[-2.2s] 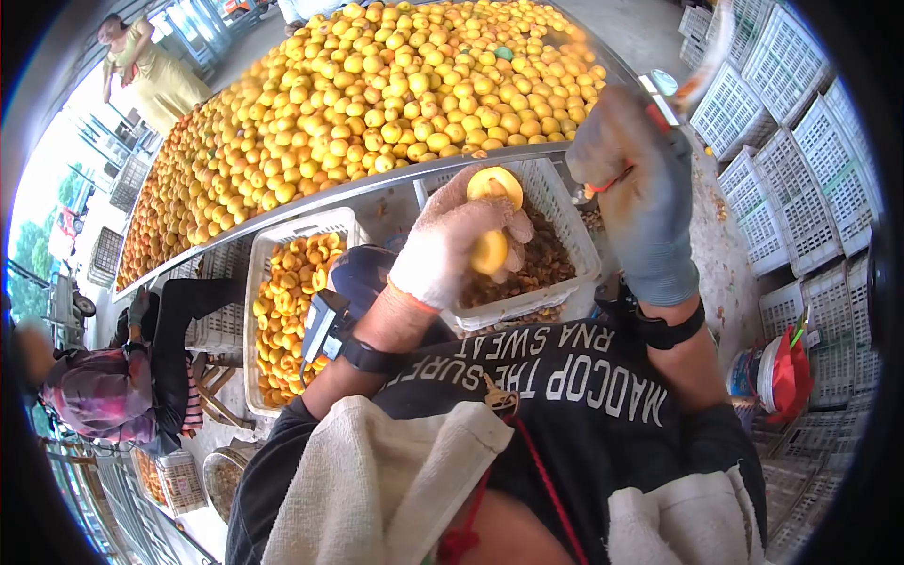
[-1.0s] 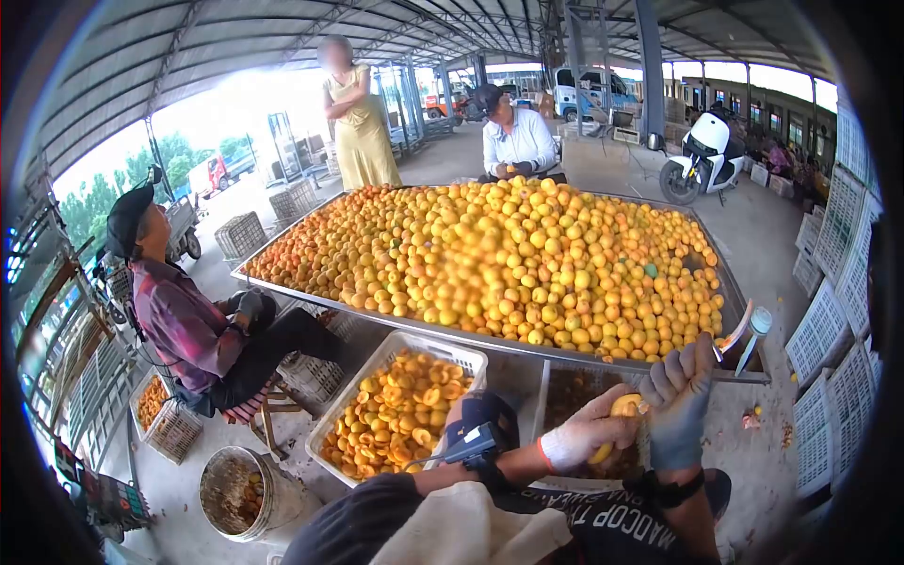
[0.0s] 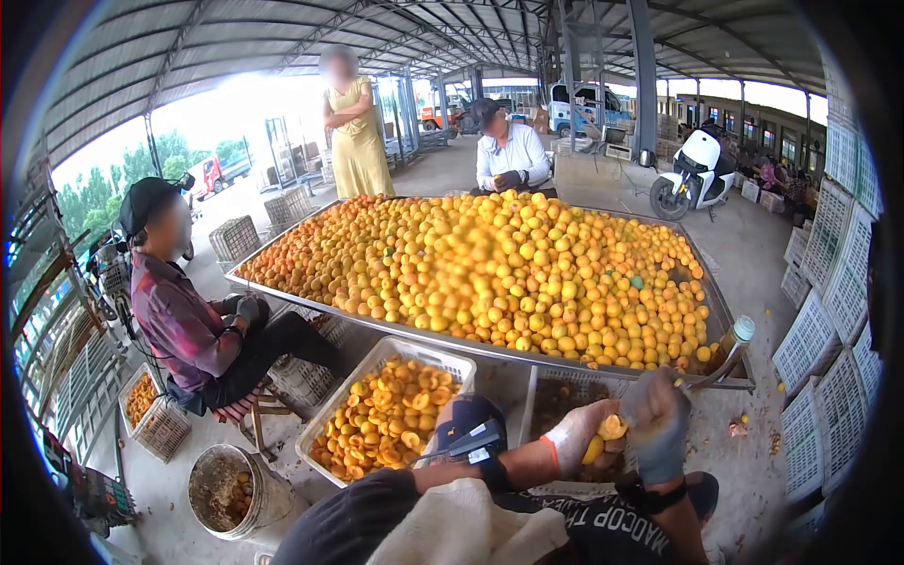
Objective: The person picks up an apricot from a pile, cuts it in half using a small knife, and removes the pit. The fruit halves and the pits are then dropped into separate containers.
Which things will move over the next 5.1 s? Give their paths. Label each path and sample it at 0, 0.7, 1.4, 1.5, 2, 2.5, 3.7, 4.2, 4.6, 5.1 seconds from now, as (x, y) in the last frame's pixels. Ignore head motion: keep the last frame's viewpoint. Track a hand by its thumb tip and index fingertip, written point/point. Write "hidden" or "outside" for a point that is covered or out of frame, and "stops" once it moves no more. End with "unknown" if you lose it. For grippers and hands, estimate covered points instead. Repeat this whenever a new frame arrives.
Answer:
small red-handled pitting knife: (684, 383) (611, 401) (667, 383) (645, 405) (635, 425) (631, 426) (660, 410) (648, 386) (633, 385) (633, 386)
halved apricot: (605, 435) (576, 417) (556, 376) (511, 366) hidden hidden hidden hidden hidden hidden
apricot pit: hidden (594, 393) (639, 382) (629, 403) hidden hidden hidden hidden hidden hidden
yellow apricot: hidden hidden hidden hidden hidden (629, 337) (642, 323) (628, 343) (617, 344) (615, 343)
left hand: (619, 408)/(628, 423) (590, 368)/(604, 397) (557, 354)/(567, 371) (514, 345)/(520, 352) (445, 299)/(439, 299) (628, 348)/(634, 336) (637, 310)/(644, 319) (627, 355)/(634, 337) (619, 357)/(624, 334) (619, 359)/(620, 331)
right hand: (658, 374)/(655, 406) (595, 401)/(609, 384) (645, 383)/(642, 391) (630, 405)/(635, 400) (622, 430)/(632, 431) (627, 433)/(634, 440) (656, 414)/(648, 423) (645, 391)/(644, 403) (624, 394)/(629, 400) (628, 396)/(627, 397)

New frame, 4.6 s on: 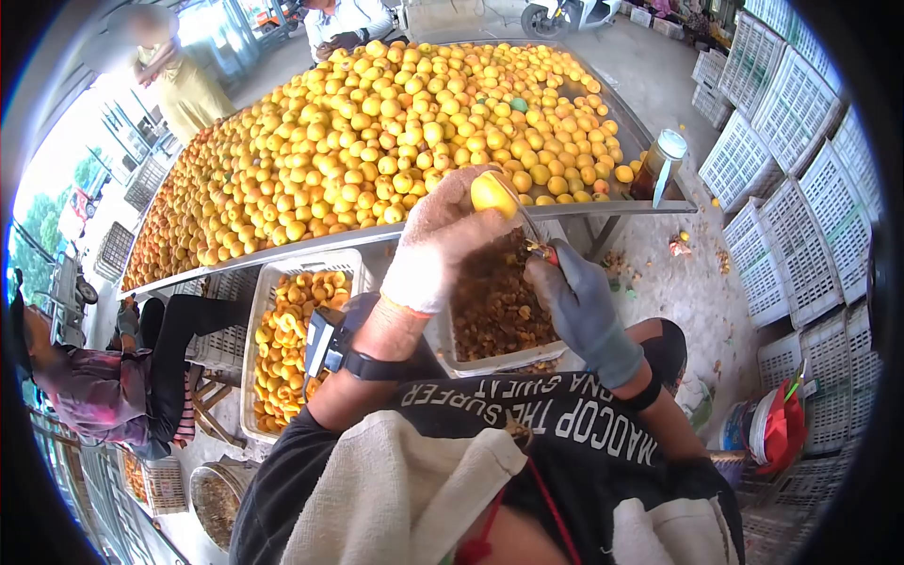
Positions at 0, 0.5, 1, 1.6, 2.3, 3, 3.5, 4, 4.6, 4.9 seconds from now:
small red-handled pitting knife: (541, 247) (541, 249) (549, 246) (540, 242) (548, 242) (537, 241) (576, 198) (544, 202) (613, 207) (579, 208)
yellow apricot: (493, 195) (491, 195) (497, 192) (522, 204) (532, 205) (521, 210) (549, 242) (534, 243) (515, 243) (517, 262)
left hand: (502, 217)/(503, 176) (503, 220)/(494, 174) (508, 216)/(504, 173) (499, 199)/(529, 191) (538, 211)/(539, 194) (494, 185)/(542, 208) (540, 237)/(542, 219) (524, 224)/(551, 235) (487, 215)/(525, 231) (508, 233)/(533, 241)
right hand: (529, 265)/(541, 268) (537, 267)/(536, 265) (537, 266)/(546, 259) (521, 260)/(533, 242) (532, 256)/(542, 257) (520, 259)/(541, 261) (554, 224)/(561, 216) (533, 216)/(548, 216) (583, 220)/(586, 211) (547, 221)/(563, 226)

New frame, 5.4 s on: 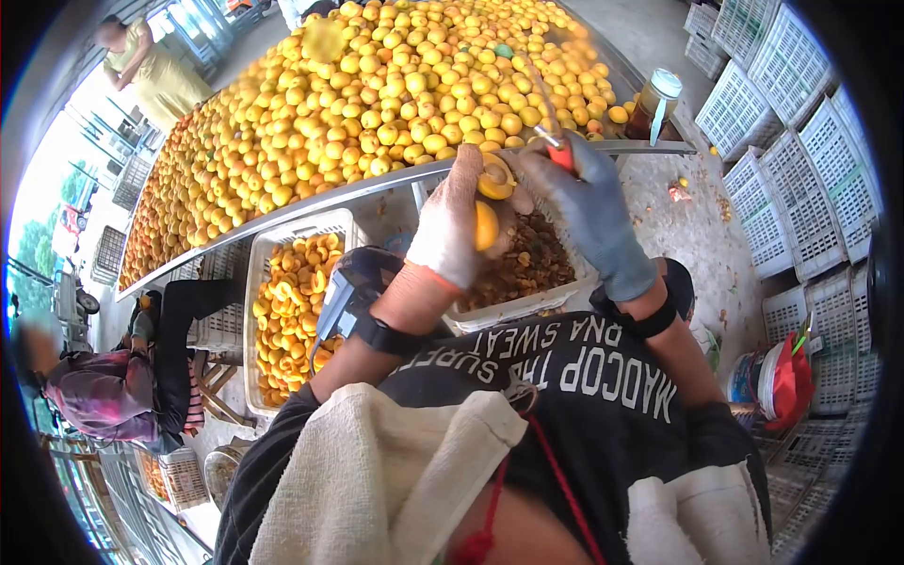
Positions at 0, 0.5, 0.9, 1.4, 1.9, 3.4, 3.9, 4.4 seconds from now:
small red-handled pitting knife: (554, 140) (686, 124) (687, 125) (630, 157) (509, 218) (524, 224) (519, 224) (516, 231)
yellow apricot: (490, 198) (528, 224) (533, 230) (537, 212) (479, 269) hidden hidden hidden
left hand: (462, 149)/(512, 183) (553, 220)/(572, 212) (559, 223)/(575, 209) (542, 237)/(548, 198) (522, 244)/(524, 246) (300, 161)/(295, 154) (302, 152)/(292, 156) (309, 161)/(298, 148)
right hand: (525, 158)/(533, 165) (659, 91)/(641, 156) (666, 98)/(650, 162) (622, 117)/(626, 172) (517, 240)/(498, 199) (515, 235)/(528, 215) (513, 236)/(524, 222) (509, 245)/(520, 230)

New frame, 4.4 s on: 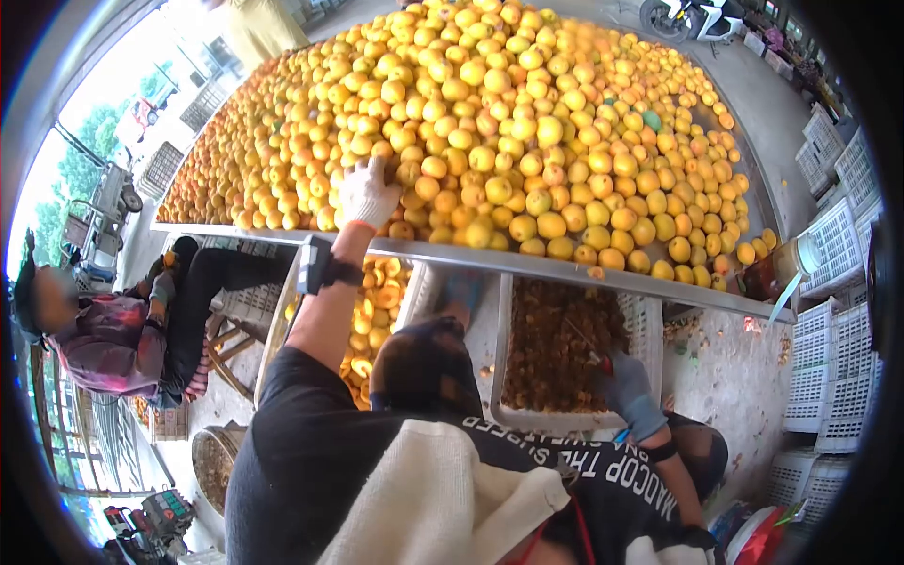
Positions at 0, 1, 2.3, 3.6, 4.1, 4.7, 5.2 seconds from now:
small red-handled pitting knife: (599, 359) (602, 356) (627, 447) (631, 459) (638, 442) (664, 442) (642, 421)
yellow apricot: hidden (487, 160) (587, 426) (630, 469) (640, 435) (676, 418) (627, 344)
left hand: (392, 186)/(382, 164) (498, 159)/(484, 154) (579, 464)/(613, 401) (627, 512)/(659, 418) (623, 434)/(662, 389) (675, 449)/(683, 406) (631, 359)/(647, 340)
right hand: (586, 373)/(604, 357) (597, 372)/(609, 360) (602, 467)/(613, 455) (613, 479)/(639, 457) (613, 462)/(647, 439) (632, 460)/(660, 441) (628, 433)/(653, 417)

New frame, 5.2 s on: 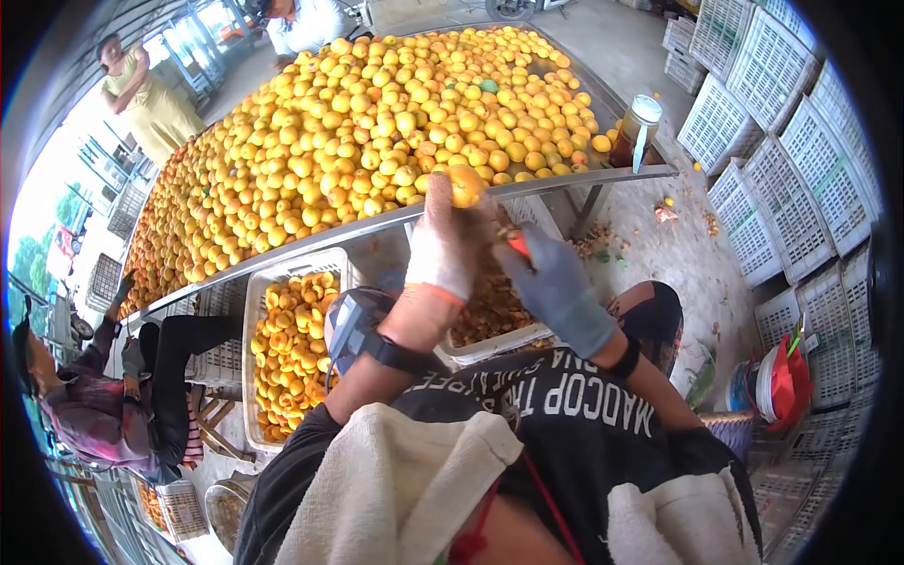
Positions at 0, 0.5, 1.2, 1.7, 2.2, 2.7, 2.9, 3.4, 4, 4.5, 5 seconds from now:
small red-handled pitting knife: (508, 234) (533, 179) (574, 172) (527, 188) (509, 211) (693, 182) (661, 175) (629, 160) (597, 150) (568, 171) (518, 256)
yellow apricot: (460, 186) (477, 198) (502, 217) (504, 260) (487, 283) (472, 278) (473, 280) (478, 268) (503, 290) (503, 303) (474, 283)
left hand: (457, 183)/(484, 187) (509, 212)/(516, 196) (460, 194)/(505, 213) (503, 234)/(506, 226) (509, 276)/(509, 231) (476, 254)/(498, 240) (481, 257)/(497, 246) (500, 271)/(490, 232) (508, 260)/(524, 238) (526, 297)/(525, 275) (471, 238)/(489, 232)
right hand: (499, 243)/(520, 233) (510, 189)/(529, 197) (537, 189)/(537, 180) (509, 214)/(504, 202) (490, 226)/(501, 210) (657, 150)/(646, 227) (613, 143)/(608, 229) (589, 121)/(587, 200) (561, 120)/(582, 193) (516, 170)/(549, 221) (456, 276)/(467, 265)

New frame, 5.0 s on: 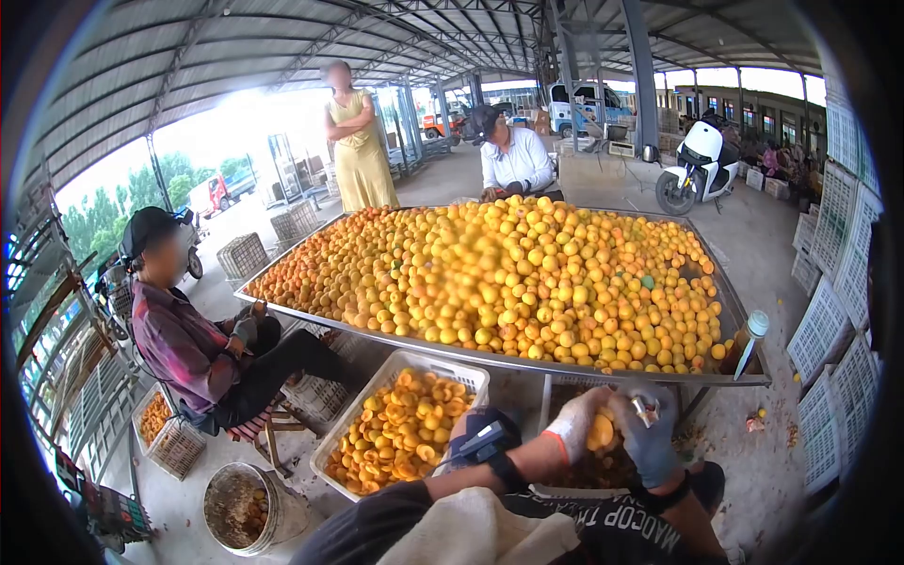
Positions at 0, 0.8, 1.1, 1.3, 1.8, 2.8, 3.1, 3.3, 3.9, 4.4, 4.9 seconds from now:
small red-handled pitting knife: (644, 410) (629, 418) (626, 412) (631, 431) (632, 436) (574, 429) (579, 423) (609, 432) (626, 434) (637, 405) (620, 384)
yellow apricot: (599, 429) (592, 419) (517, 382) hidden hidden hidden hidden hidden hidden hidden hidden
yellow apricot: hidden hidden hidden hidden hidden hidden hidden hidden (521, 309) (548, 307) (595, 347)
left hand: (611, 398)/(621, 399) (591, 379)/(609, 401) (521, 358)/(527, 367) (442, 361)/(432, 356) (518, 334)/(496, 328) (229, 469)/(237, 467) (267, 353)/(275, 353) (347, 284)/(353, 283) (528, 320)/(513, 307) (554, 314)/(547, 298) (598, 363)/(600, 343)
right hand: (606, 411)/(614, 407) (607, 417)/(614, 403) (614, 417)/(619, 408) (621, 439)/(631, 425) (623, 447)/(630, 434) (563, 440)/(562, 434) (563, 433)/(566, 431) (591, 434)/(596, 433) (615, 445)/(626, 438) (626, 413)/(628, 409) (612, 392)/(614, 389)

